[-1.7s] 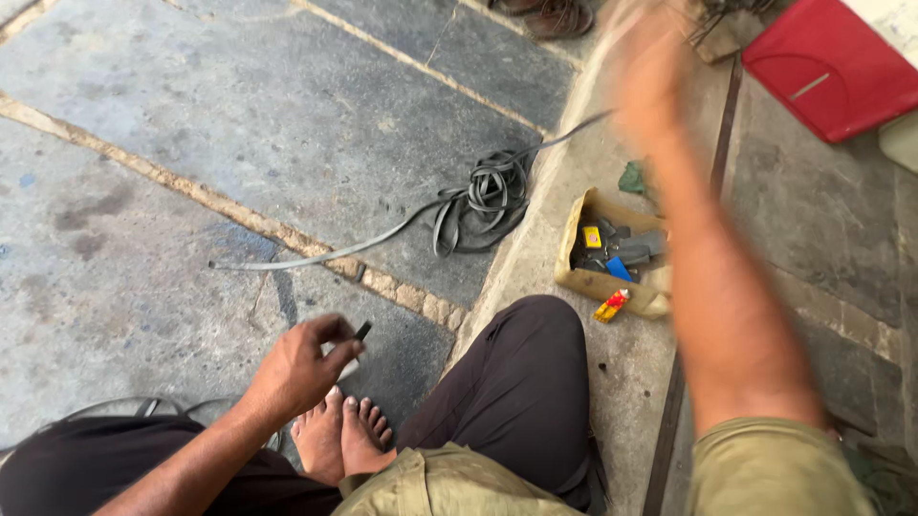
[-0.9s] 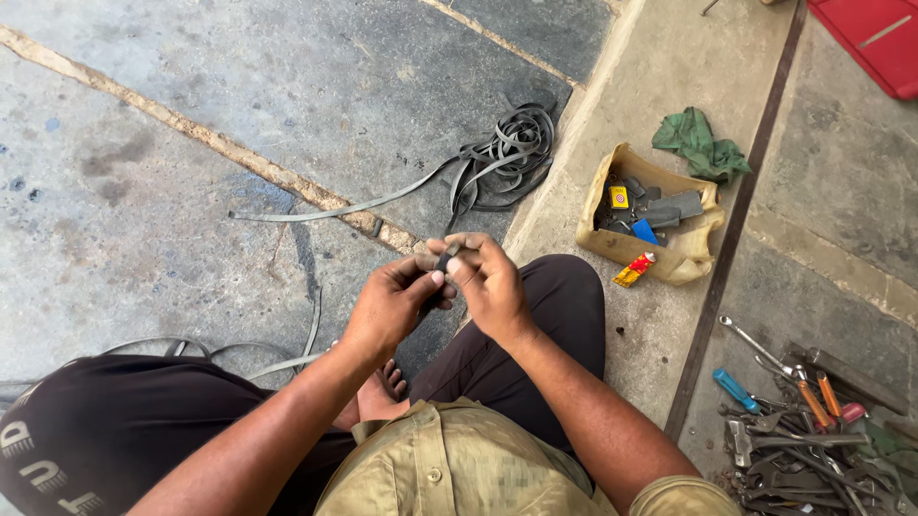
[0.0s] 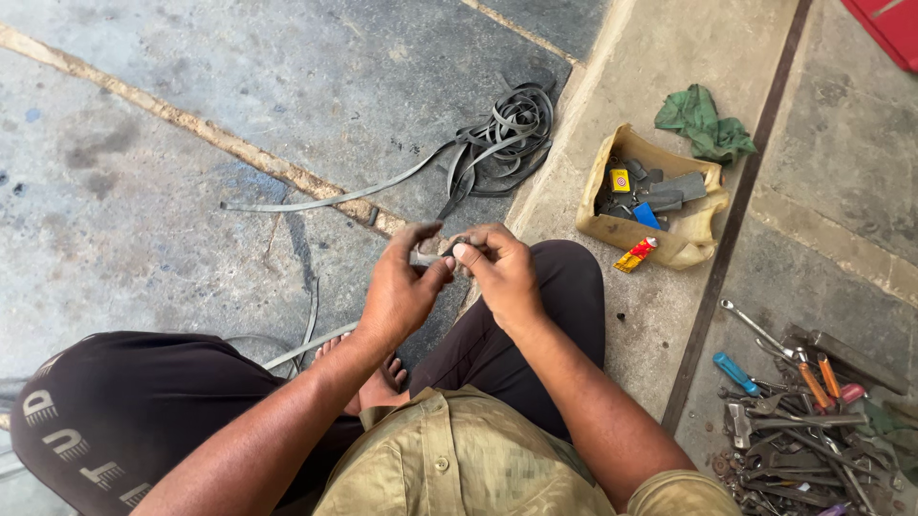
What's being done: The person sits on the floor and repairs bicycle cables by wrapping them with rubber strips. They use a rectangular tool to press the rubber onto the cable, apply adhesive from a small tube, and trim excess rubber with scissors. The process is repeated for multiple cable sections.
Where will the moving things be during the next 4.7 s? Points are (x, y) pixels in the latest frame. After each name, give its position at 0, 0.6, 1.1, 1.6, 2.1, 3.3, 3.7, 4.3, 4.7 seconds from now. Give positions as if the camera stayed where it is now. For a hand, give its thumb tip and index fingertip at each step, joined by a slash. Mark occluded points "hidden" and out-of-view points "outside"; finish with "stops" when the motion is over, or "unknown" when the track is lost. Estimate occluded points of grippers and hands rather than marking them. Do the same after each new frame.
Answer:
long grey rubber strip: (499, 143) (513, 138) (514, 135) (512, 138) (522, 133) (535, 150) (538, 155) (540, 150) (521, 150)
brass-handled scissors: hidden hidden hidden hidden hidden (611, 406) (587, 395) (609, 374) (627, 357)
left hand: (448, 258)/(441, 242) (493, 260)/(498, 272) (489, 267)/(492, 274) (488, 264)/(490, 272) (476, 236)/(494, 234) (469, 284)/(478, 282) (470, 291)/(472, 299) (471, 301)/(468, 310) (431, 286)/(429, 293)
right hand: (461, 249)/(459, 245) (501, 239)/(508, 251) (501, 239)/(499, 255) (508, 241)/(495, 254) (474, 279)/(480, 269) (606, 310)/(610, 303) (583, 416)/(606, 393) (596, 358)/(591, 352) (581, 405)/(584, 387)

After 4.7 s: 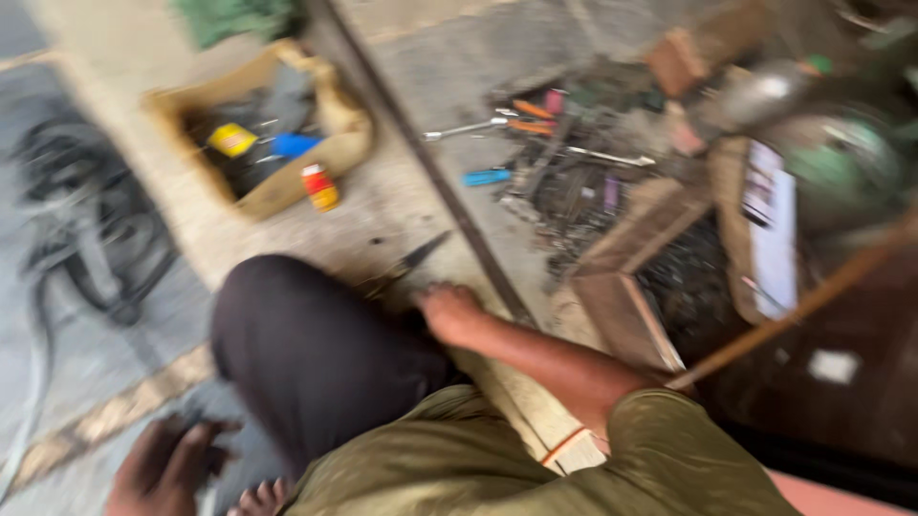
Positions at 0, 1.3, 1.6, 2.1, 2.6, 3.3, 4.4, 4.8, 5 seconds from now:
long grey rubber strip: (83, 229) outside outside outside outside outside outside outside outside
grey rectangular sanding block: hidden (163, 331) (131, 300) (131, 367) (159, 453) (79, 335) (140, 461) (122, 515) (121, 317)
left hand: (194, 424)/(205, 426) (136, 432)/(108, 380) (116, 433)/(100, 386) (123, 428)/(114, 404) (131, 423)/(123, 412) (158, 418)/(154, 408) (147, 428)/(143, 409) (135, 433)/(137, 406) (177, 418)/(177, 395)
right hand: (432, 311)/(421, 297) (192, 269)/(163, 307) (162, 229)/(123, 280) (141, 341)/(125, 324) (179, 426)/(154, 349) (91, 323)/(88, 247) (123, 400)/(104, 326) (115, 438)/(77, 363) (145, 308)/(142, 244)

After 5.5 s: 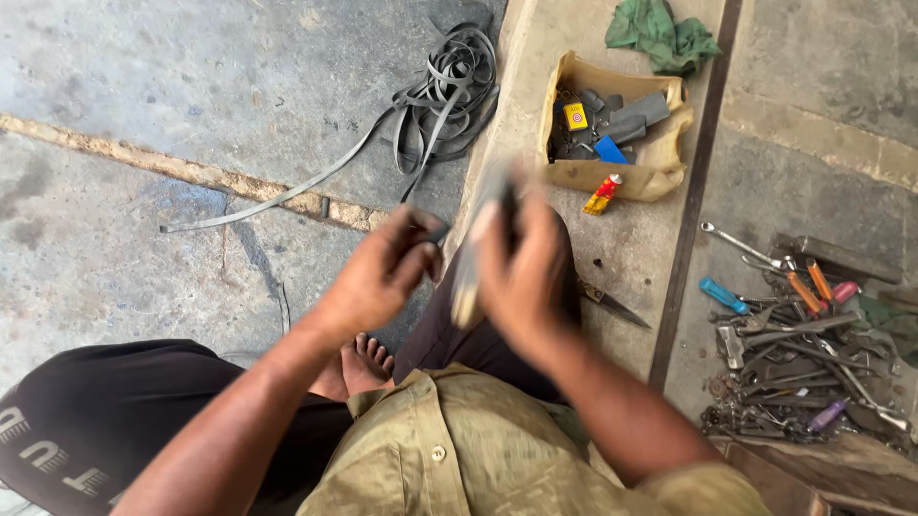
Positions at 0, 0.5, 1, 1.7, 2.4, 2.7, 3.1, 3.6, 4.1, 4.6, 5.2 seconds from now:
grey rectangular sanding block: (482, 247) (452, 296) (450, 297) (512, 193) (468, 230) (477, 242) (462, 253) (477, 222) (502, 189) (506, 199) (448, 300)
left hand: (433, 255)/(442, 241) (424, 250)/(432, 239) (433, 257)/(446, 242) (431, 254)/(443, 212) (429, 246)/(435, 244) (418, 241)/(421, 242) (435, 254)/(437, 250) (441, 260)/(447, 248) (445, 264)/(455, 251) (432, 255)/(446, 240) (432, 257)/(441, 248)
right hand: (488, 203)/(520, 156) (463, 238)/(488, 186) (461, 240)/(485, 185) (527, 189)/(540, 152) (449, 240)/(480, 175) (476, 238)/(503, 173) (458, 233)/(485, 181) (473, 203)/(498, 157) (495, 176)/(534, 134) (498, 201)/(528, 160) (457, 253)/(481, 195)

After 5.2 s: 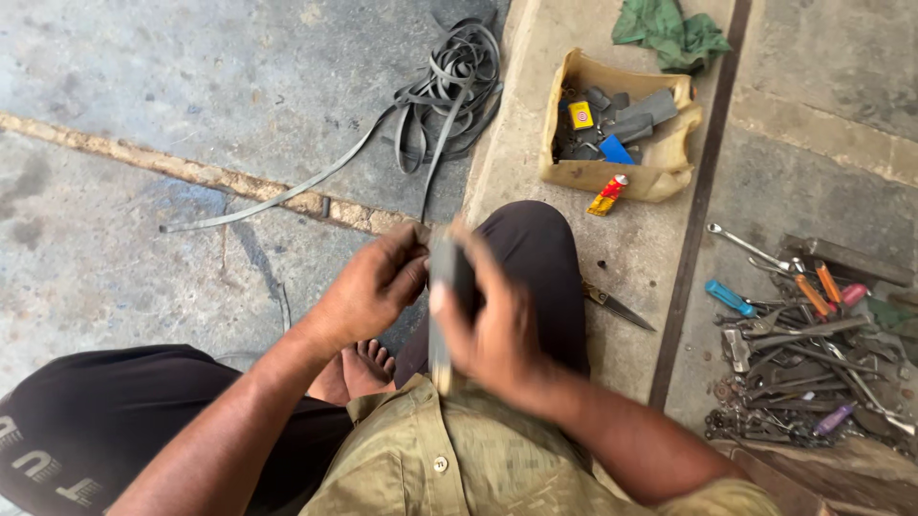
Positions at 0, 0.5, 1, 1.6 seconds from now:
grey rectangular sanding block: (448, 308) (465, 261) (487, 210) (567, 198)
left hand: (431, 262)/(441, 253) (437, 266)/(445, 256) (441, 271)/(451, 258) (387, 254)/(401, 230)
right hand: (456, 260)/(482, 200) (458, 229)/(491, 172) (481, 189)/(515, 144) (566, 199)/(603, 154)

